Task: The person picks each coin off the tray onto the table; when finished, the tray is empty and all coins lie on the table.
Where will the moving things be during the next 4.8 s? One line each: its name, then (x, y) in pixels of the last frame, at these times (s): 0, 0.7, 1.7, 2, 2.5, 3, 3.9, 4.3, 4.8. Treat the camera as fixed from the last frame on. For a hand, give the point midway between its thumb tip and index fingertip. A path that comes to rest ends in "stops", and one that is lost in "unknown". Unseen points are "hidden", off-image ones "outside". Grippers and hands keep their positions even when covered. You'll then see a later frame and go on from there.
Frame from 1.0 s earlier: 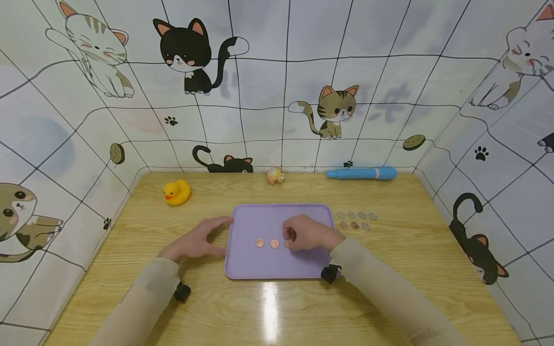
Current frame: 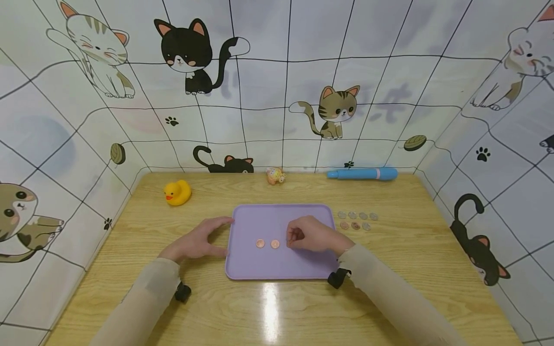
copper coin: (289, 245) (311, 233) (352, 227) (355, 233) (349, 236) stops
right hand: (293, 245) (315, 231) (357, 225) (358, 231) (352, 235) (352, 233) (351, 234) (348, 218) (316, 229)

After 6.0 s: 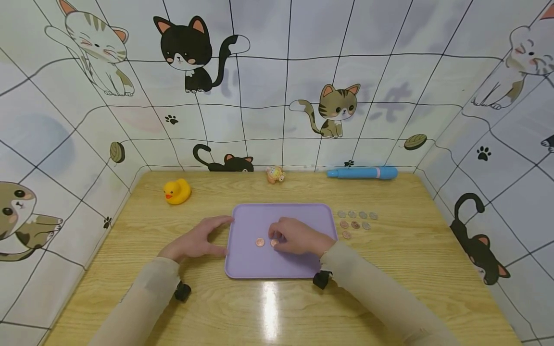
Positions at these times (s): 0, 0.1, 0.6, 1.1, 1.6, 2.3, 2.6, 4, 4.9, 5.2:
copper coin: (274, 243) (274, 243) (274, 243) (275, 243) (276, 243) (275, 244) (275, 242) (339, 227) (360, 233) (359, 233)
right hand: (276, 243) (276, 244) (277, 245) (278, 246) (279, 246) (278, 245) (278, 244) (342, 226) (363, 232) (363, 233)

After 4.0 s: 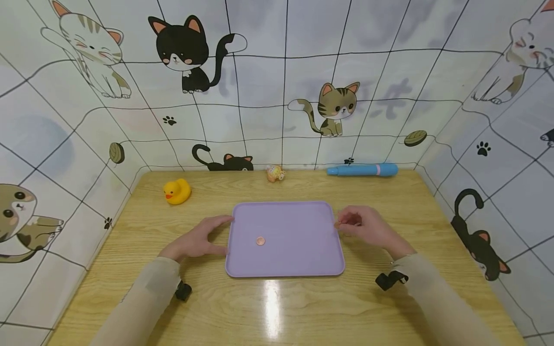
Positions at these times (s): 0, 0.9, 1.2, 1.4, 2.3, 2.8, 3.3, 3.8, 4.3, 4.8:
copper coin: (338, 227) (360, 233) stops
right hand: (342, 226) (363, 232) (363, 233) (363, 232) (366, 224) (348, 216) (302, 226) (269, 240) stops

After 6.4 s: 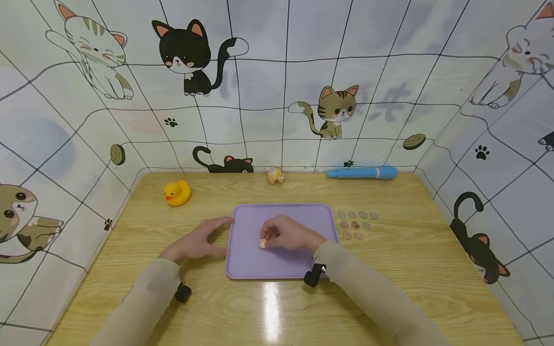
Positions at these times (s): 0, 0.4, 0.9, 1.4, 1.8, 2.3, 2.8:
copper coin: (262, 243) (276, 239) (307, 231) (349, 227) (369, 231) (371, 237) (370, 237)
right hand: (266, 244) (278, 240) (309, 230) (352, 226) (372, 229) (374, 234) (374, 236)

